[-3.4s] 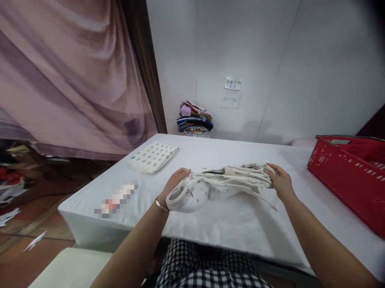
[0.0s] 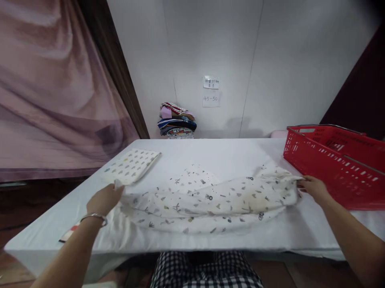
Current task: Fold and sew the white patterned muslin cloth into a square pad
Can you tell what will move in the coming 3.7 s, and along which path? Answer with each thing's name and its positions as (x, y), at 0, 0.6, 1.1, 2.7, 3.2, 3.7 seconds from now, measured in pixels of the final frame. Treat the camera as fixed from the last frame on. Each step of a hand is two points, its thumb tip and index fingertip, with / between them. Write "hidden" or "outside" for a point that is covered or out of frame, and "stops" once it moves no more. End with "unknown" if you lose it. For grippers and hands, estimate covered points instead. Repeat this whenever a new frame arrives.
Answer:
white patterned muslin cloth: (208, 204) (224, 201) (223, 205) (223, 226) (218, 212) (221, 59)
left hand: (125, 181)/(121, 186) (212, 181)/(217, 175) (211, 177)/(211, 177) (149, 261)/(157, 222) (159, 219)/(163, 220) (176, 83)/(159, 75)

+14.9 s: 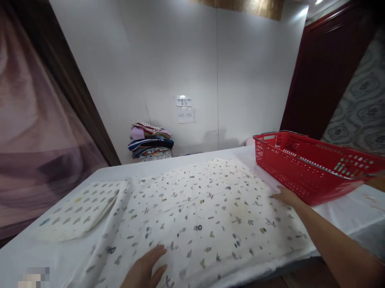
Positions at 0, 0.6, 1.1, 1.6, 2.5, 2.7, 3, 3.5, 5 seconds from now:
white patterned muslin cloth: (202, 220) (187, 216) (165, 231) (157, 232) (151, 251) (152, 256) (151, 255) (154, 253) (195, 227)
left hand: (162, 264)/(165, 251) (197, 226)/(199, 227) (188, 219)/(184, 214) (199, 199)/(191, 198) (187, 223)/(189, 218) (187, 224)/(191, 222) (189, 230)/(192, 227) (194, 230)/(198, 226) (180, 186)/(181, 181)
right hand: (274, 194)/(276, 189) (241, 205)/(235, 201) (220, 224)/(216, 223) (202, 195)/(204, 192) (197, 219)/(192, 200) (198, 222)/(194, 203) (198, 222)/(196, 205) (199, 227)/(195, 208) (260, 161)/(261, 149)

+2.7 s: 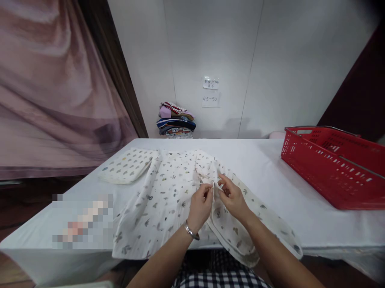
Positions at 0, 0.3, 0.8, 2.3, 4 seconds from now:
white patterned muslin cloth: (183, 204) (182, 204) (185, 203) (217, 194) (223, 211)
left hand: (212, 190)/(214, 189) (213, 194)/(215, 193) (217, 195)/(220, 194) (202, 162)/(203, 157) (207, 187)/(204, 188)
right hand: (221, 190)/(218, 176) (220, 190)/(219, 178) (222, 194)/(219, 179) (295, 148)/(300, 136) (353, 186)/(353, 172)

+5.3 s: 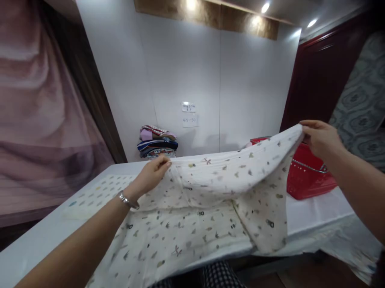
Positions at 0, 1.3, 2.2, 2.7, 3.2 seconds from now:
white patterned muslin cloth: (208, 204) (213, 220) (218, 223) (217, 222) (213, 220)
left hand: (171, 163)/(170, 167) (206, 196)/(202, 204) (182, 217)/(185, 212) (155, 218)/(155, 217) (154, 210)/(155, 212)
right hand: (300, 126)/(302, 122) (238, 177)/(232, 173) (247, 175)/(250, 174) (246, 177)/(250, 178) (248, 179)/(251, 179)

